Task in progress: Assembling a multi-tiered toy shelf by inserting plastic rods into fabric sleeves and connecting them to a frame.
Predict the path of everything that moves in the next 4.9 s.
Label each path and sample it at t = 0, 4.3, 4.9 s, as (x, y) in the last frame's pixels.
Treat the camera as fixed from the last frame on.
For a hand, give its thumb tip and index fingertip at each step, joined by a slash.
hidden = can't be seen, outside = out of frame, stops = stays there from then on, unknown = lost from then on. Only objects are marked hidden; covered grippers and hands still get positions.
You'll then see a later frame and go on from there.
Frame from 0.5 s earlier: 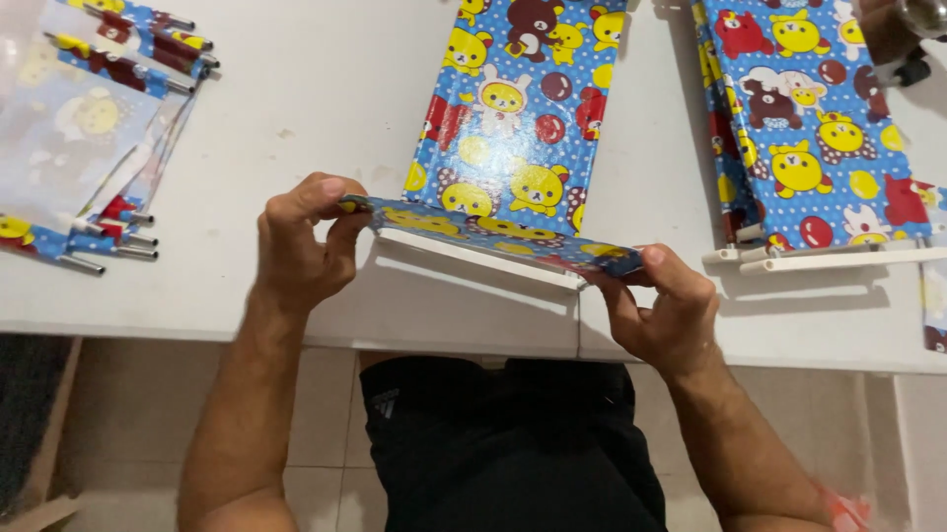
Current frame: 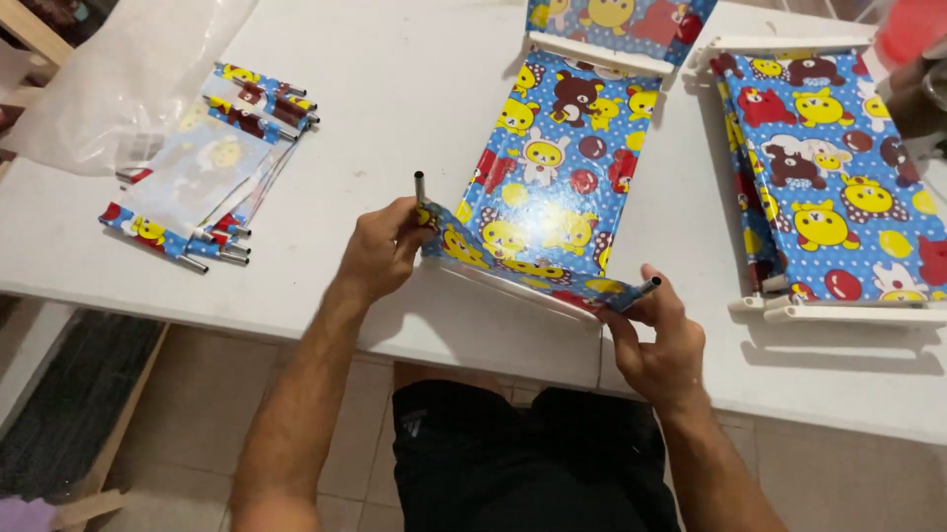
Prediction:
bear-print shelf base with two side panels: (559, 170) (542, 246) (489, 257)
bear-print shelf tier with white end bars: (832, 177) (719, 33) (644, 92)
left hand: (434, 234)/(434, 210) (391, 90)/(410, 102) (304, 77)/(353, 81)
right hand: (605, 316)/(646, 276) outside outside/(752, 30)

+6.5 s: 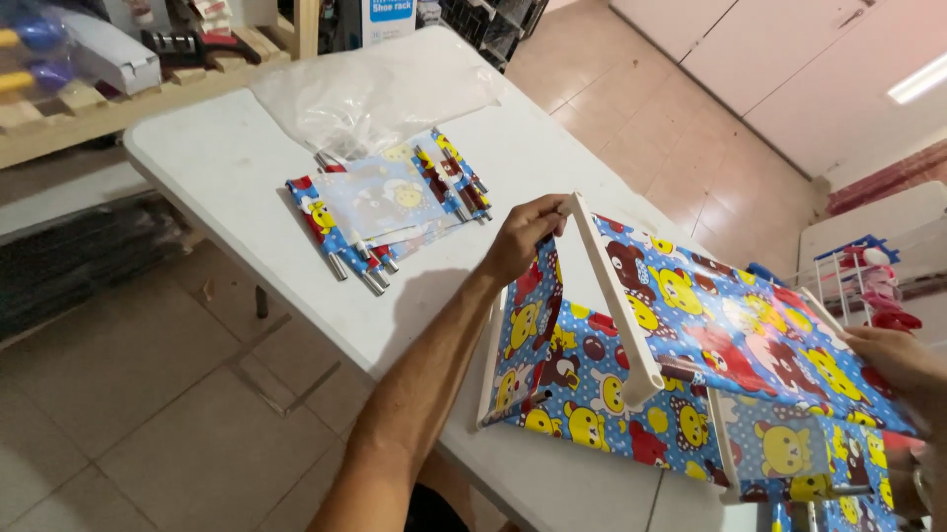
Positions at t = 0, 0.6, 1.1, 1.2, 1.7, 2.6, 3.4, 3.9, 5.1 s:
bear-print shelf base with two side panels: (599, 396) (603, 392) (601, 392) (600, 392) (597, 399) (597, 393) (594, 394) (594, 391) (807, 467)
bear-print shelf tier with white end bars: (722, 318) (734, 319) (733, 319) (731, 318) (730, 318) (732, 314) (728, 317) (732, 318) (813, 397)
left hand: (556, 211)/(572, 216) (564, 212)/(579, 200) (562, 209)/(578, 176) (561, 208)/(579, 177) (561, 207)/(579, 182) (565, 207)/(580, 173) (564, 209)/(582, 185) (564, 211)/(585, 191) (596, 242)/(661, 134)

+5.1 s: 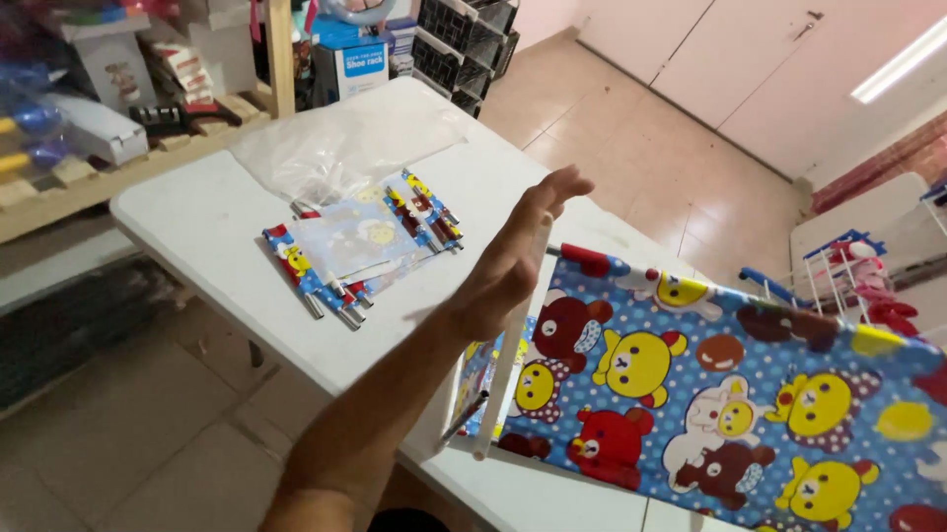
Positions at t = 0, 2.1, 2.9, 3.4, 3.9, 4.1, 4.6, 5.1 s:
bear-print shelf tier with white end bars: (725, 396) outside outside outside outside outside outside outside
left hand: (516, 272)/(577, 170) (697, 442)/(723, 430) (663, 454)/(687, 463) (668, 459)/(716, 454) (684, 468)/(723, 471) (688, 468)/(723, 469) (688, 467)/(722, 467) (711, 520)/(746, 472)

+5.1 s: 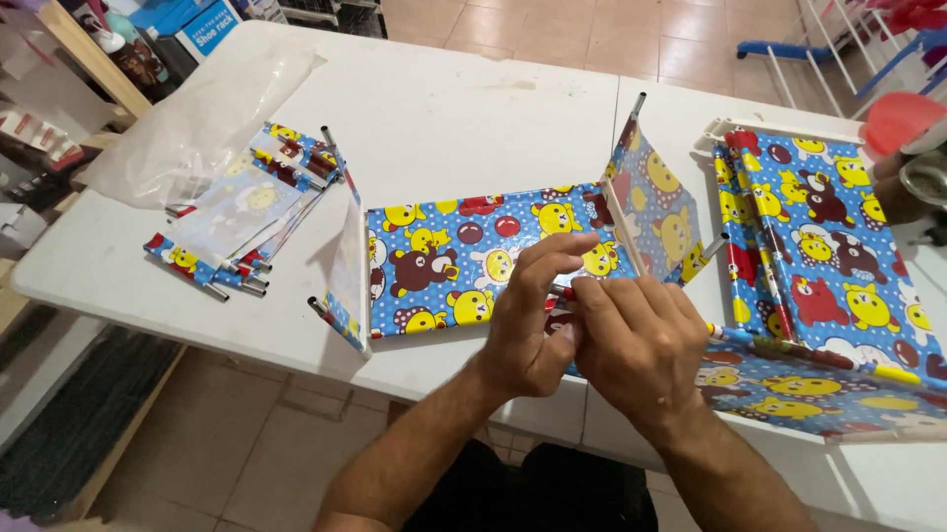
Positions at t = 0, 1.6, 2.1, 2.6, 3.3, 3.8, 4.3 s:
bear-print shelf base with two side panels: (485, 257) (485, 257) (482, 263) (474, 275) (497, 270) (488, 271) (478, 275)
bear-print shelf tier with white end bars: (769, 384) hidden (612, 51) (620, 132) (603, 146) (556, 153) (548, 154)
left hand: (576, 325)/(583, 266) (372, 398)/(380, 357) (362, 313)/(358, 328) (325, 281)/(347, 291) (339, 141)/(380, 126) (336, 135)/(380, 166) (342, 127)/(364, 171)

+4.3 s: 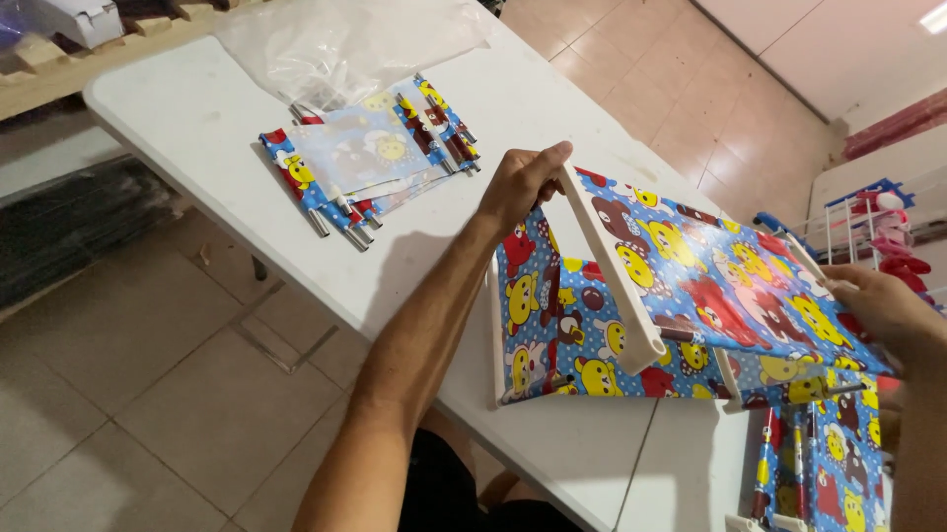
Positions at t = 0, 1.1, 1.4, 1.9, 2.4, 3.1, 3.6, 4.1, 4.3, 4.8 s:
bear-print shelf base with two side panels: (599, 337) (529, 323) (516, 326) (522, 283) (523, 282) (523, 279) (524, 284) (524, 285) (525, 280) (618, 356)
bear-print shelf tier with white end bars: (710, 266) (703, 294) (687, 303) (692, 297) (693, 289) (689, 286) (689, 287) (689, 282) (690, 279) (676, 269)
left hand: (568, 147)/(550, 191) (564, 165)/(559, 194) (543, 161)/(544, 163) (572, 416)/(552, 379) (580, 402)/(552, 383) (582, 402)/(549, 401) (590, 412)/(549, 401) (585, 406)/(549, 397) (584, 404)/(557, 391) (503, 311)/(496, 297)
right hand: (826, 280)/(819, 283) (832, 285)/(827, 282) (735, 383)/(717, 395) (617, 364)/(584, 346) (624, 354)/(591, 354) (600, 353)/(572, 350) (597, 359)/(573, 351) (596, 367)/(576, 363) (595, 373)/(576, 368) (743, 466)/(806, 472)

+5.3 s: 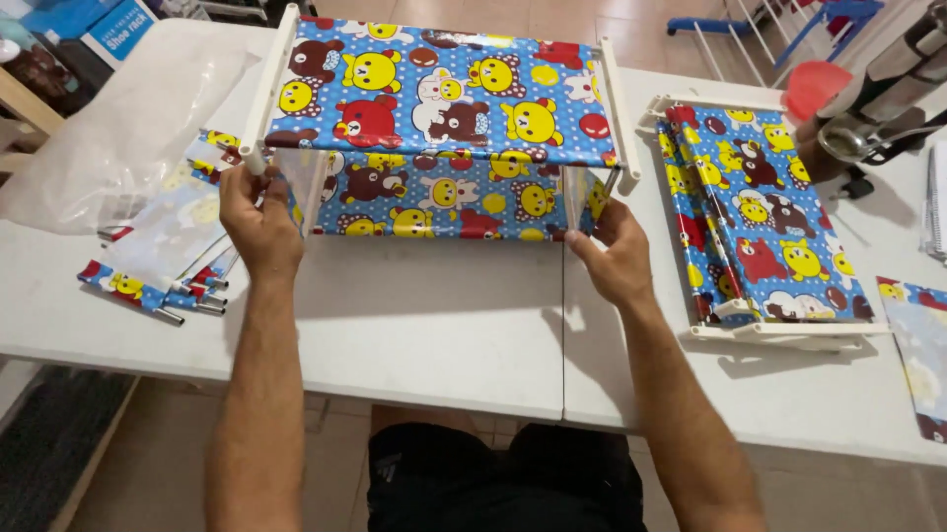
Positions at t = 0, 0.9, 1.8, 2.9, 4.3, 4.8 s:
bear-print shelf base with two side panels: (438, 195) (515, 315) (456, 302) (439, 291) (405, 285) (426, 279)
bear-print shelf tier with white end bars: (441, 92) (524, 161) (523, 141) (483, 147) (471, 166) (485, 157)
left hand: (275, 170)/(272, 174) (419, 310)/(426, 283) (336, 216)/(371, 198) (333, 216)/(373, 229) (501, 354)/(486, 317) (550, 325)/(529, 327)
right hand: (568, 240)/(597, 201) (634, 333)/(656, 287) (376, 260)/(338, 194) (362, 212)/(339, 177) (605, 285)/(591, 295) (533, 257)/(525, 250)

